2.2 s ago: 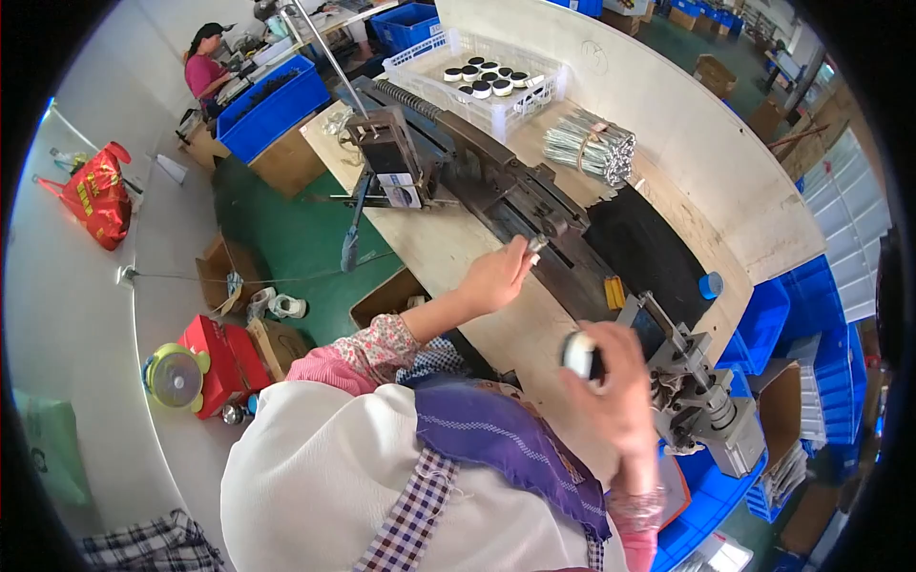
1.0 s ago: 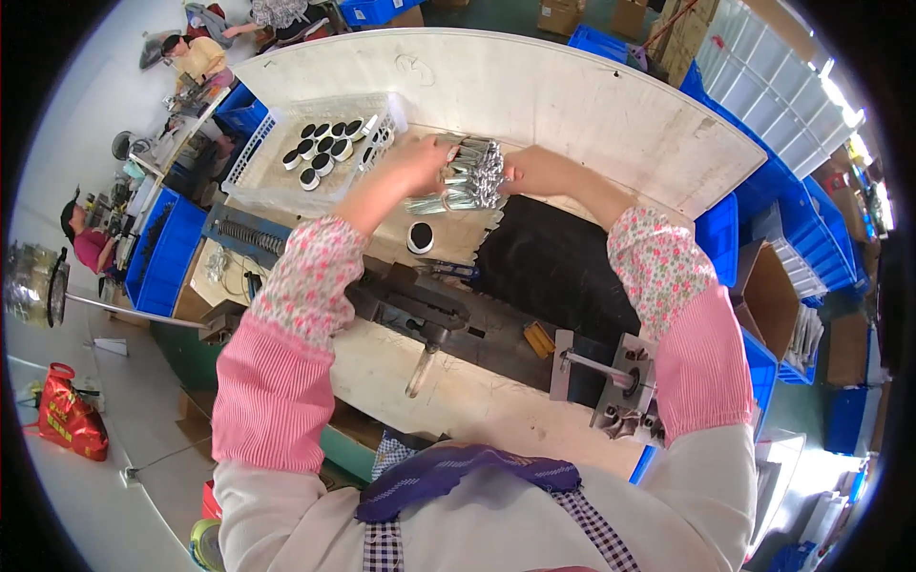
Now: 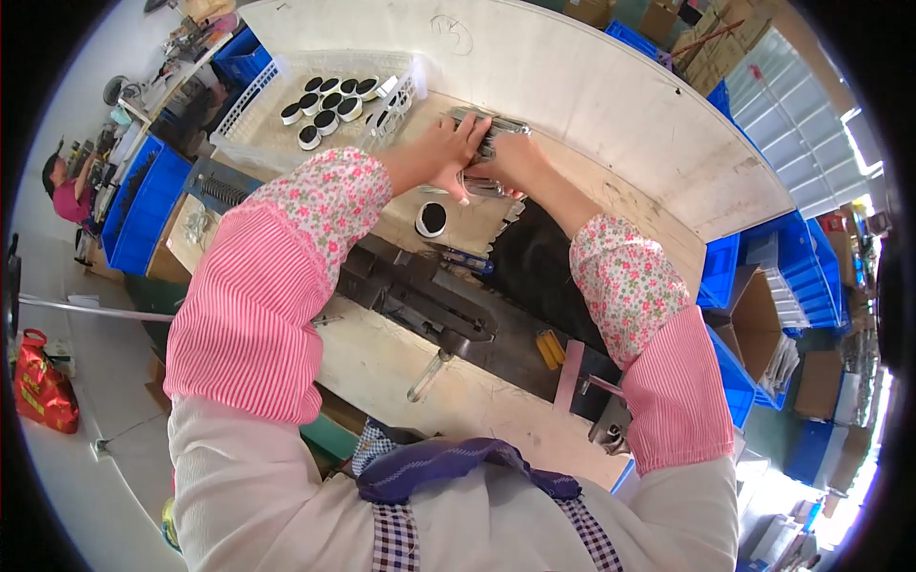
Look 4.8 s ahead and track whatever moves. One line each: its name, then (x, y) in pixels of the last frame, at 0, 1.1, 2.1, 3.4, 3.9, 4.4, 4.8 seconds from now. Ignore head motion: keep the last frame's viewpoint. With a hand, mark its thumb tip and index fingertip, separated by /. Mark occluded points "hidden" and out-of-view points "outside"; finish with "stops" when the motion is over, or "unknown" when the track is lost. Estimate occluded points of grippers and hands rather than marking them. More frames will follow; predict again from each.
large tied bundle of metal wires: (484, 154) (457, 155) (487, 157) (484, 158) (484, 155) (500, 164) (480, 147)
left hand: (460, 200)/(483, 120) (409, 149)/(407, 151) (473, 166)/(474, 110) (461, 165)/(484, 101) (474, 199)/(509, 126) (490, 205)/(520, 132) (509, 209)/(552, 146)
right hand: (466, 175)/(497, 173) (481, 210)/(513, 125) (522, 166)/(520, 165) (488, 180)/(511, 156) (495, 181)/(507, 151) (526, 185)/(536, 165) (513, 171)/(518, 171)

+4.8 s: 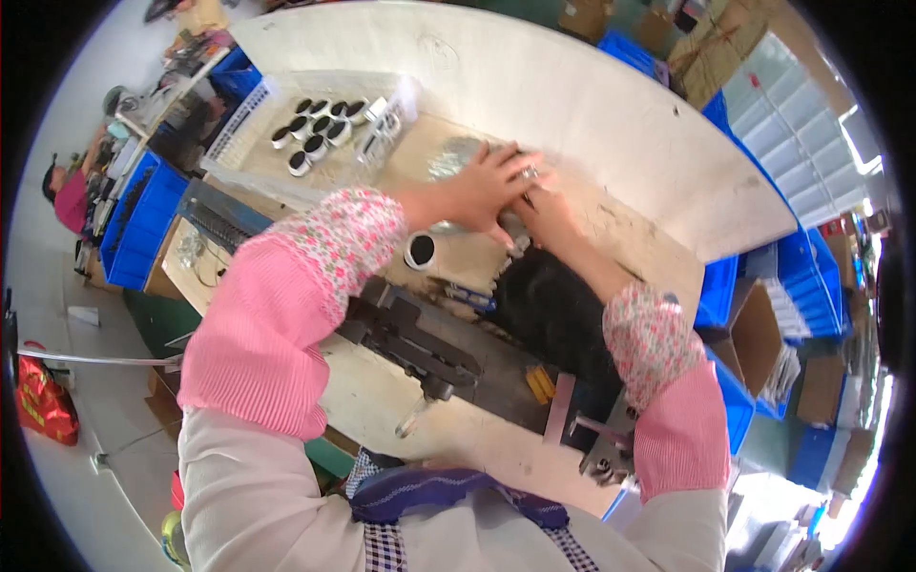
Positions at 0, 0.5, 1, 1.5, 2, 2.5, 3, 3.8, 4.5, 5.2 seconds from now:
large tied bundle of metal wires: (479, 180) (480, 186) (480, 184) (510, 204) (492, 198) stops
loose handful of metal wires: hidden hidden (539, 215) (659, 215) (485, 410) (426, 388) (471, 457) (473, 442) (453, 438) (443, 432)
left hand: (509, 243)/(552, 179) (505, 245)/(557, 188) (508, 242)/(532, 181) (490, 211)/(533, 167) (530, 545)/(619, 540) (487, 484)/(497, 455) (453, 460)/(472, 436) (459, 438)/(466, 425) (454, 483)/(477, 448) (110, 325)/(55, 310)
right hand: (514, 204)/(519, 203) (521, 207)/(522, 202) (552, 201)/(567, 208) (685, 213)/(691, 218) (593, 458)/(583, 444) (482, 409)/(490, 408) (481, 457)/(501, 443) (549, 429)/(551, 433) (655, 239)/(661, 251) (616, 400)/(614, 385)

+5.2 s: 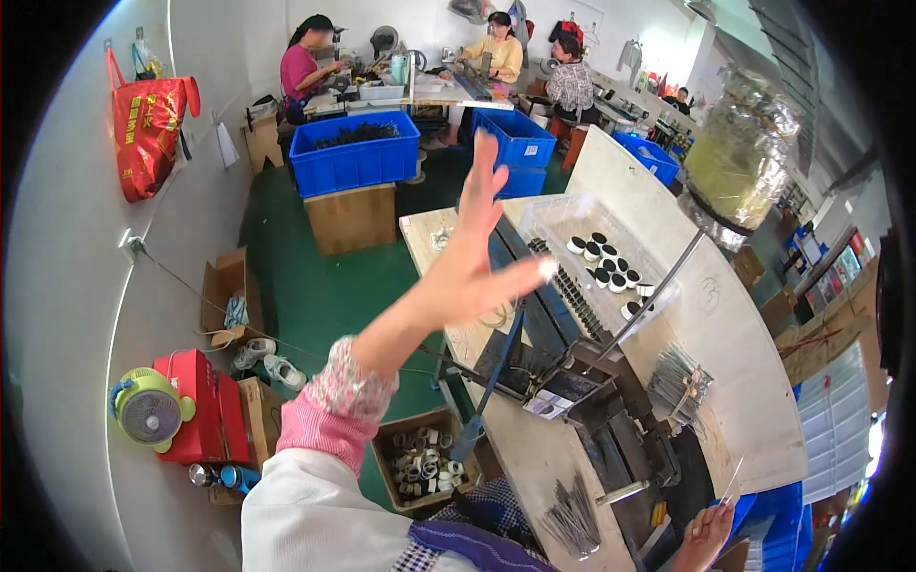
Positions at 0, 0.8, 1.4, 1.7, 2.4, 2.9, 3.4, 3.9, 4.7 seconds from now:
single thin metal wire: (731, 483) (698, 491) (687, 481) (690, 482) (658, 489) (626, 559) (669, 545) (685, 507) (674, 480)
silver clamp lever handle: (623, 493) (623, 493) (623, 493) (623, 493) (623, 493) (623, 493) (623, 493) (632, 486) (649, 474)
left hand: (535, 253)/(476, 143) (518, 156)/(488, 124) (537, 337)/(545, 267) (482, 171)/(476, 168) (420, 350)/(428, 334) (605, 564)/(622, 549) (643, 530)/(642, 528) (662, 501)/(663, 501) (650, 462)/(649, 484)
right hand: (723, 510)/(722, 504) (692, 506)/(691, 495) (677, 501)/(673, 497) (682, 497)/(680, 493) (654, 504)/(650, 497) (627, 560)/(625, 553) (661, 561)/(667, 558) (677, 516)/(684, 519) (663, 483)/(663, 479)

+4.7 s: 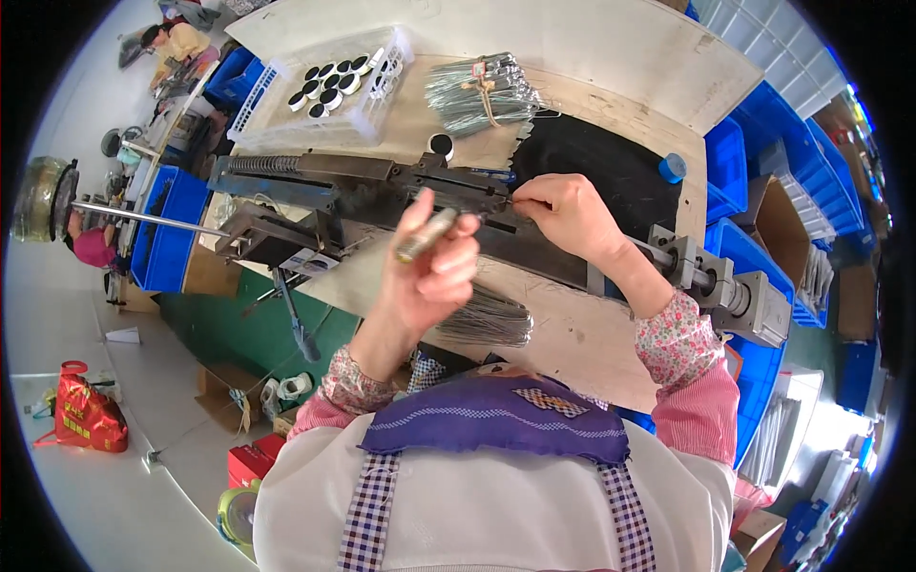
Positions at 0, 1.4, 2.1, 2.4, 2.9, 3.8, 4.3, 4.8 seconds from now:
single thin metal wire: (512, 199) (548, 222) stops
flat rectangular metal plate: (595, 277) (584, 259) (567, 219) (564, 222) (561, 226) (577, 223) (581, 215) (583, 217)
silver clamp lever handle: (425, 236) (483, 274) stops
left hand: (445, 211)/(468, 234) (404, 373)/(403, 368) (326, 319)/(328, 301) (298, 327)/(296, 310) (350, 325)/(352, 309) (406, 335)/(413, 316) (385, 351)/(390, 330) (370, 348)/(376, 328)
right hand: (521, 206)/(518, 201) (599, 273)/(606, 263) (575, 232)/(577, 216) (568, 231)/(573, 214) (562, 234)/(568, 209) (579, 233)/(585, 231) (579, 224)/(588, 221) (574, 222)/(587, 220)

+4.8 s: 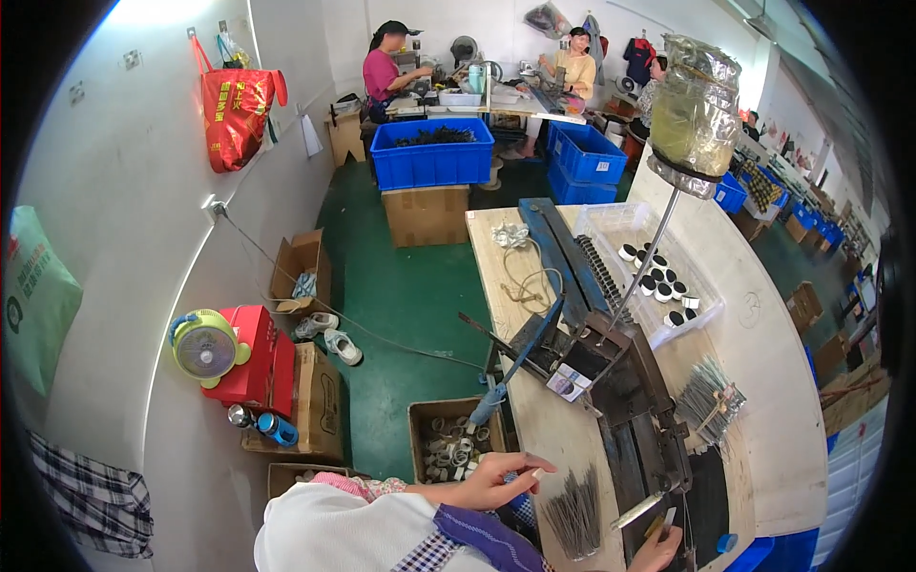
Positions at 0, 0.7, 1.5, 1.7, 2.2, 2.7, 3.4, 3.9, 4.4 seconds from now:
blue cutter lever handle: (488, 405) (488, 405) (488, 405) (488, 405) (495, 400) (439, 354) (501, 412) stops

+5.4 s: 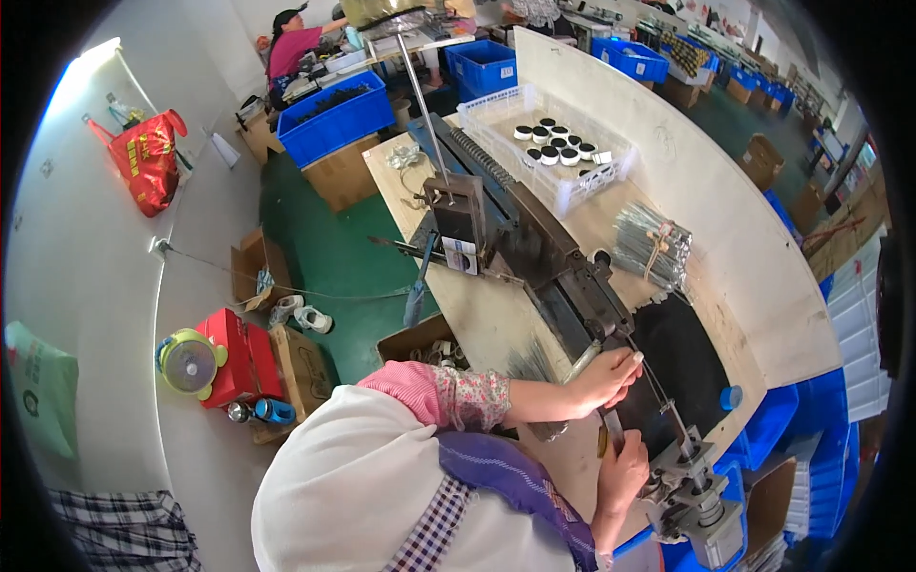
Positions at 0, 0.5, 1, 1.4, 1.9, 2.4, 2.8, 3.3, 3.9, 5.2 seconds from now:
flat rectangular metal plate: (614, 430) (650, 335) (673, 342) (674, 349) (648, 357) (654, 362) (660, 346) (647, 349) hidden (598, 470)
left hand: (642, 353)/(635, 377) (642, 359)/(638, 379) (635, 352)/(634, 377) (620, 325)/(661, 365) (611, 318)/(656, 359) (616, 310)/(649, 355) (608, 309)/(646, 351) (608, 306)/(646, 351) (615, 304)/(643, 342) (545, 402)/(556, 365)
right hand: (616, 440)/(626, 436) (657, 358)/(653, 349) (659, 359)/(652, 355) (667, 370)/(677, 342) (656, 372)/(656, 363) (669, 383)/(660, 363) (668, 363)/(668, 350) (659, 370)/(656, 361) (646, 401)/(671, 367) (590, 454)/(591, 461)

